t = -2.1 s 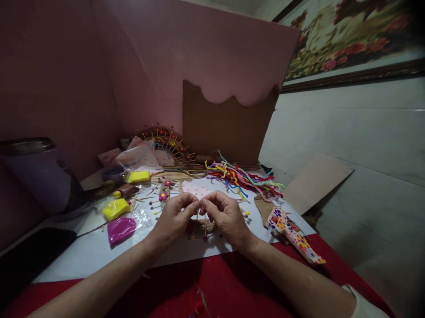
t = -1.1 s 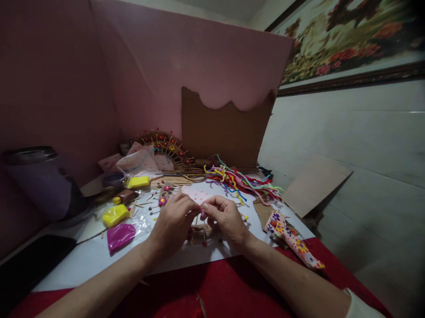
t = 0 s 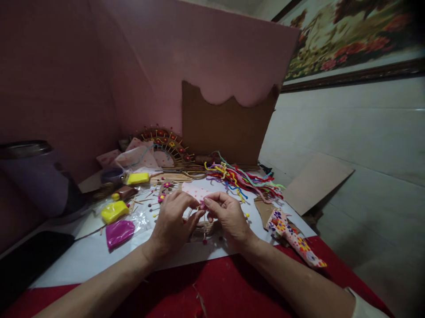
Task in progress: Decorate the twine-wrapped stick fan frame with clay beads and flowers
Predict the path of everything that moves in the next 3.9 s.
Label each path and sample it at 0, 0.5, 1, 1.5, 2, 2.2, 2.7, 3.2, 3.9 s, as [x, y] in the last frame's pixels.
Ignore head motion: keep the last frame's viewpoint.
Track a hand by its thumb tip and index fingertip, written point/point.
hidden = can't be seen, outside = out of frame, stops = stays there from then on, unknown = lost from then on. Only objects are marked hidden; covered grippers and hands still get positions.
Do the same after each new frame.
left hand: [203, 209]/[198, 210] [197, 207]/[199, 213] [198, 207]/[201, 216] [198, 205]/[198, 211] [198, 207]/[197, 215] [194, 203]/[194, 211] [194, 200]/[196, 204] [202, 205]/[197, 214] [207, 208]/[199, 215]
right hand: [205, 199]/[206, 201] [202, 202]/[203, 206] [202, 203]/[204, 206] [200, 205]/[202, 209] [197, 210]/[201, 214] [199, 203]/[201, 209] [204, 200]/[204, 209] [206, 200]/[205, 209] [203, 205]/[204, 212]

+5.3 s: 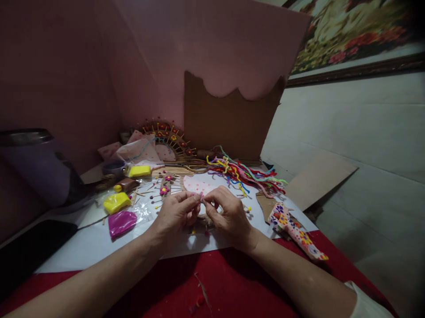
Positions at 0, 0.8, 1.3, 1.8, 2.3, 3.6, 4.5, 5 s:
left hand: [204, 195]/[199, 204] [206, 196]/[199, 204] [208, 198]/[203, 207] [211, 203]/[204, 212] [204, 194]/[199, 203] [206, 197]/[200, 205] [203, 196]/[199, 202] [204, 198]/[199, 201]
right hand: [206, 202]/[204, 209] [205, 203]/[204, 211] [206, 196]/[204, 198] [211, 200]/[207, 206] [206, 202]/[206, 205] [210, 200]/[207, 204] [205, 202]/[204, 206] [206, 200]/[204, 201]

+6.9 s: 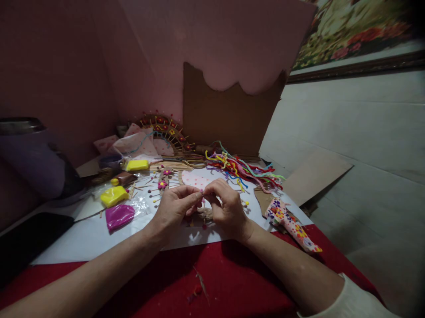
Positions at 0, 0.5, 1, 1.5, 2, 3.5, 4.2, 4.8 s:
left hand: [206, 193]/[202, 201] [201, 189]/[198, 195] [202, 189]/[198, 195] [201, 188]/[197, 190] [202, 189]/[198, 195] [203, 190]/[200, 200] [197, 185]/[196, 185] [202, 192]/[202, 195]
right hand: [209, 194]/[206, 202] [207, 192]/[204, 196] [205, 195]/[202, 200] [208, 190]/[204, 193] [203, 195]/[202, 199] [207, 189]/[205, 193] [201, 192]/[206, 199] [200, 192]/[203, 197]

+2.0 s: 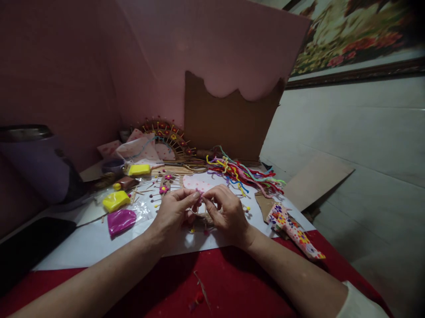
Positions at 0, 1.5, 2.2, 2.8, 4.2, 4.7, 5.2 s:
left hand: [204, 194]/[200, 200] [205, 195]/[202, 205] [199, 190]/[197, 189] [204, 197]/[203, 200] [204, 202]/[202, 204] [202, 201]/[206, 204] [198, 202]/[201, 205]
right hand: [205, 200]/[204, 204] [209, 194]/[207, 198] [203, 197]/[208, 204] [202, 197]/[205, 202] [208, 189]/[210, 197] [204, 193]/[206, 201] [205, 191]/[204, 200]

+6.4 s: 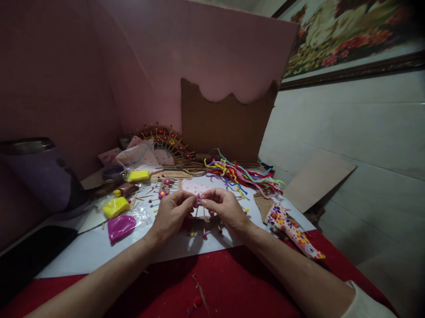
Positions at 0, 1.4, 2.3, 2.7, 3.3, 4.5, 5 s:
left hand: [199, 197]/[196, 205] [200, 201]/[196, 210] [201, 199]/[195, 211] [195, 188]/[197, 204] [201, 198]/[198, 203] [200, 195]/[197, 202] [204, 202]/[196, 211]
right hand: [200, 200]/[203, 200] [204, 205]/[202, 211] [203, 205]/[201, 210] [205, 201]/[204, 206] [201, 201]/[199, 201] [202, 198]/[204, 200] [202, 197]/[205, 202]

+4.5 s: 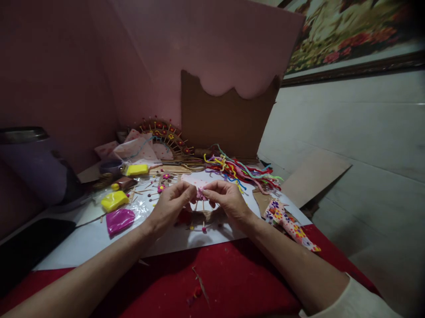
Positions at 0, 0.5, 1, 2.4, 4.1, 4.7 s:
small magenta clay flower: [200, 193] [200, 196] [201, 196] [197, 194] [191, 182] [193, 183]
left hand: [201, 189]/[197, 196] [204, 196]/[196, 205] [206, 195]/[198, 206] [199, 189]/[193, 203] [187, 186]/[191, 186] [187, 188]/[191, 186]

